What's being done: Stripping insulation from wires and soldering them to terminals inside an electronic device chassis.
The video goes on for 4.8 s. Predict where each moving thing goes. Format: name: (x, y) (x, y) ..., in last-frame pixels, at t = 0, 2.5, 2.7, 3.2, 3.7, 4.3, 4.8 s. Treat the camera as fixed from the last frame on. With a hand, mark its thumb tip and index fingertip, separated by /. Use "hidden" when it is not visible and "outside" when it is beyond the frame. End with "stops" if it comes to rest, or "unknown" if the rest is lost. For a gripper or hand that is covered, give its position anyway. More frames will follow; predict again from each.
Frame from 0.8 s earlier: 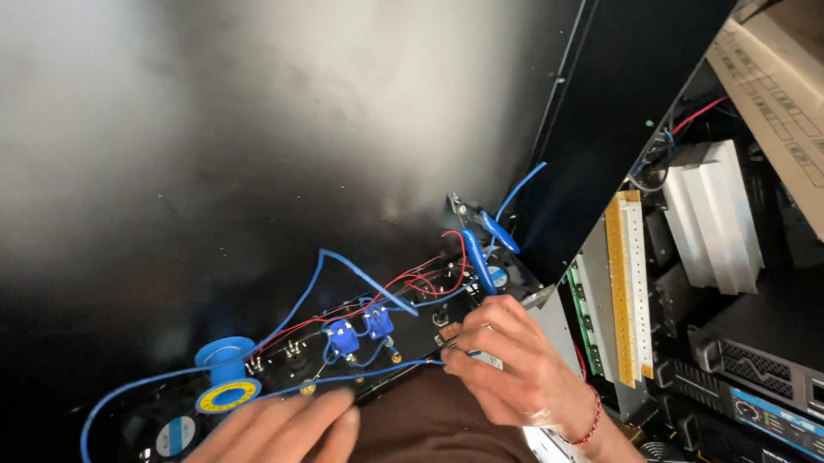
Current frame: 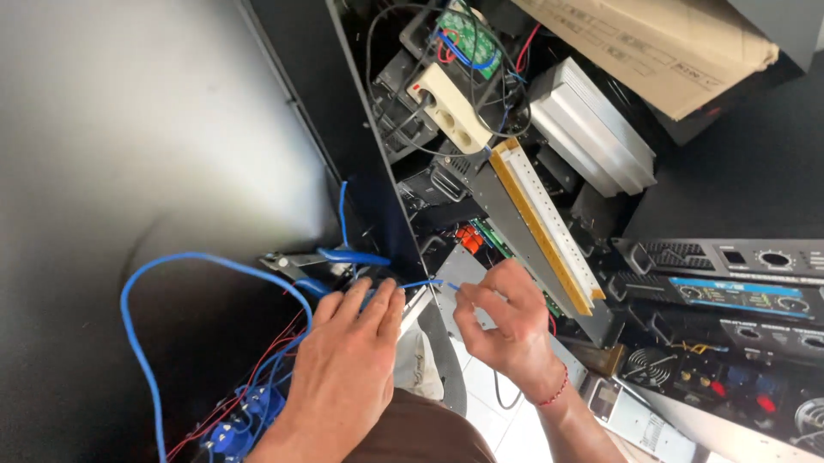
orange-handled soldering iron: hidden hidden (741, 111) (603, 322) (610, 336) (558, 338) (560, 332)
blue spool of solder: hidden outside (373, 451) (452, 408) (467, 418) (444, 372) (439, 372)
left hand: (386, 341)/(400, 289) outside/(259, 415) (375, 456)/(386, 394) (486, 419)/(468, 344) (492, 378)/(503, 341) (463, 324)/(478, 315) (458, 326)/(474, 316)
right hand: (466, 285)/(463, 296) (652, 0)/outside (635, 167)/(629, 162) (542, 339)/(528, 352) (556, 372)/(552, 387) (571, 348)/(558, 336) (573, 339)/(560, 331)

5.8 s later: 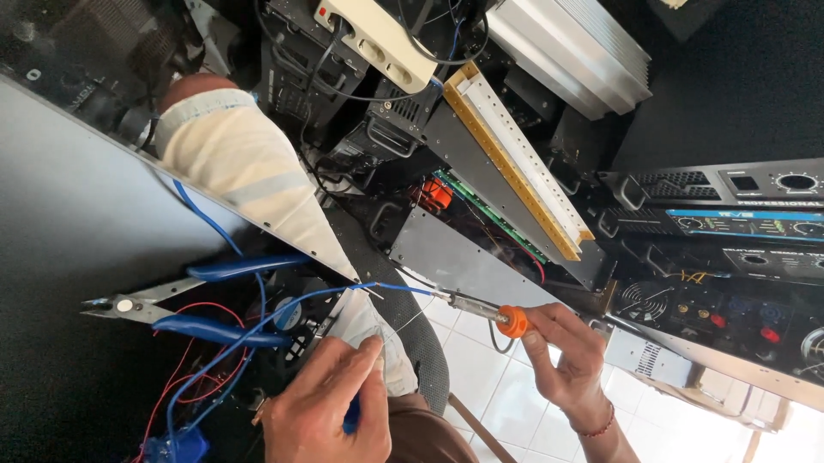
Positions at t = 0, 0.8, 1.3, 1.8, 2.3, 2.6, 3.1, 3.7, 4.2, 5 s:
orange-handled soldering iron: (511, 322) (513, 321) (512, 321) (511, 320) (514, 319) (513, 319) (513, 319) (461, 387) (456, 386) (453, 386)
blue spool of solder: (352, 413) (354, 409) (359, 405) (364, 401) (367, 399) (370, 395) (375, 386) hidden hidden hidden
left hand: (371, 355)/(384, 343) (375, 353)/(385, 335) (372, 352)/(387, 335) (376, 349)/(390, 330) (382, 348)/(392, 330) (385, 345)/(394, 324) (394, 342)/(398, 322) (320, 343)/(327, 328) (330, 328)/(334, 317) (330, 318)/(332, 319)
right hand: (526, 331)/(514, 314) (527, 329)/(516, 316) (525, 330)/(518, 315) (527, 330)/(518, 317) (528, 331)/(522, 318) (527, 329)/(521, 317) (525, 329)/(519, 318) (468, 423)/(468, 404) (464, 426)/(470, 413) (462, 426)/(465, 401)

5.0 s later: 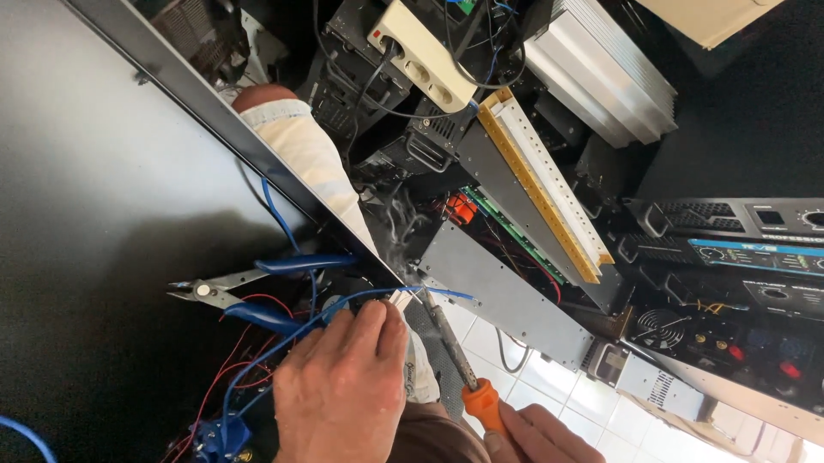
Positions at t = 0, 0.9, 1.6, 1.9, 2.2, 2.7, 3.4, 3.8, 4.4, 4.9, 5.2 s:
left hand: (384, 315)/(385, 317) (392, 320)/(397, 326) (398, 320)/(401, 323) (398, 319)/(400, 327) (400, 318)/(402, 326) (400, 317)/(403, 326) (399, 312)/(404, 331) (400, 310)/(405, 338) (402, 312)/(409, 336) (402, 297)/(406, 305) (404, 299)/(408, 300)

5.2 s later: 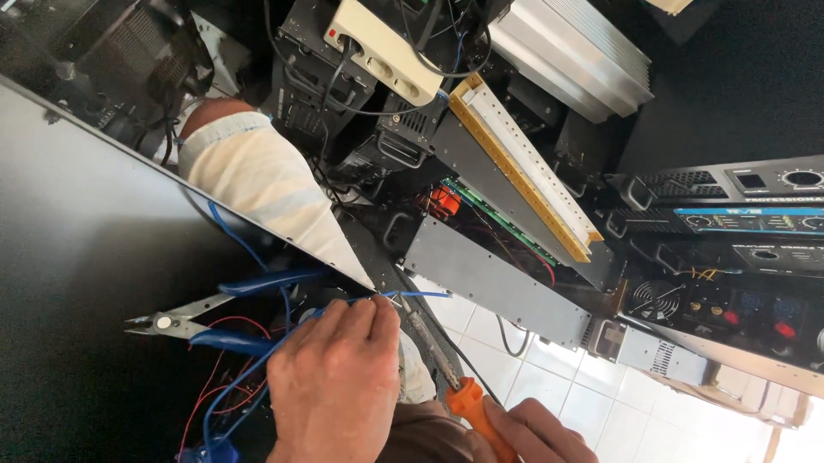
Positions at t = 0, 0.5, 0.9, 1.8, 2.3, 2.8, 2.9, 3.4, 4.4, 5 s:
orange-handled soldering iron: (463, 394) (464, 394) (462, 392) (541, 354) (594, 359) (476, 367) (466, 379) (471, 392) stops
blue spool of solder: hidden hidden hidden (410, 450) outside (286, 403) (285, 390) hidden hidden hidden
left hand: (375, 307)/(378, 308) (384, 311)/(384, 304) (383, 306)/(385, 304) (445, 416)/(458, 392) (450, 446)/(460, 417) (327, 367)/(333, 365) (323, 359)/(330, 352) (323, 348)/(330, 339) (333, 339)/(336, 331) (340, 336)/(340, 328)
right hand: (470, 435)/(476, 414) (469, 437)/(476, 410) (466, 436)/(473, 413) (510, 413)/(495, 361) (508, 398)/(516, 391) (496, 413)/(497, 383) (487, 421)/(482, 392) (488, 438)/(488, 397) stops

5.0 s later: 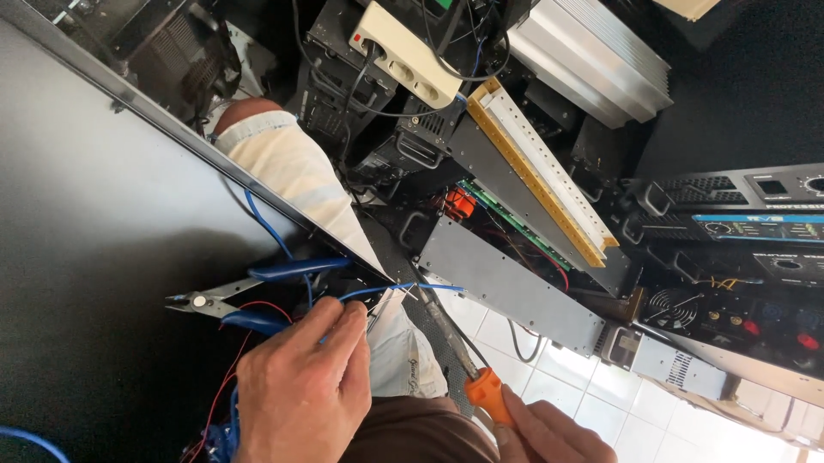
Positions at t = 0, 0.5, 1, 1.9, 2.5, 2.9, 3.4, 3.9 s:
orange-handled soldering iron: (482, 385) (481, 383) (510, 378) (517, 395) stops
left hand: (361, 321)/(361, 314) (363, 319)/(362, 315) (355, 318)/(365, 325) (426, 323)/(431, 312) (429, 325)/(432, 307) (429, 328)/(434, 308) (432, 324)/(437, 307) (433, 318)/(438, 304)
right hand: (496, 430)/(497, 391) (500, 427)/(497, 391) (520, 423)/(522, 395) (524, 436)/(526, 412) stops

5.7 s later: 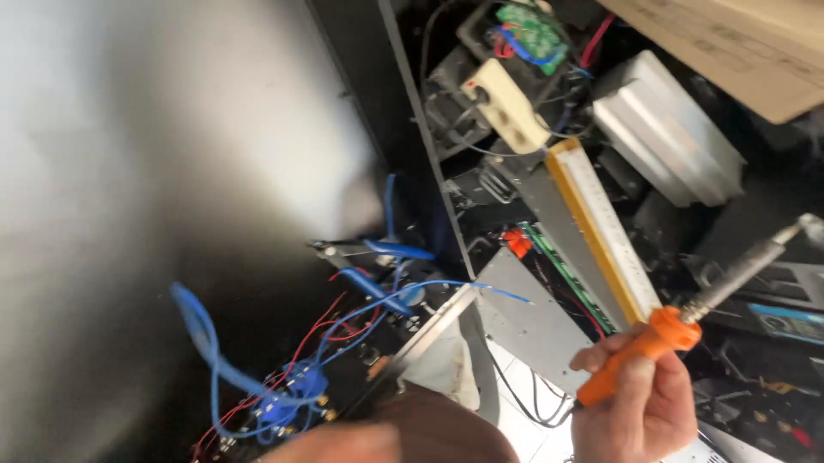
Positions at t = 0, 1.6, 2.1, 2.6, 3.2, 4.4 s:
orange-handled soldering iron: (673, 329) (617, 354) (418, 359) (416, 324) (407, 333) (405, 334)
long blue wire: (415, 286) (334, 424) outside outside outside (262, 375)
left hand: (445, 436)/(442, 403) outside unknown
right hand: (645, 352)/(629, 334) (584, 388)/(582, 340) (380, 402)/(376, 385) (388, 370)/(381, 352) (381, 380)/(375, 358) (381, 376)/(381, 353)

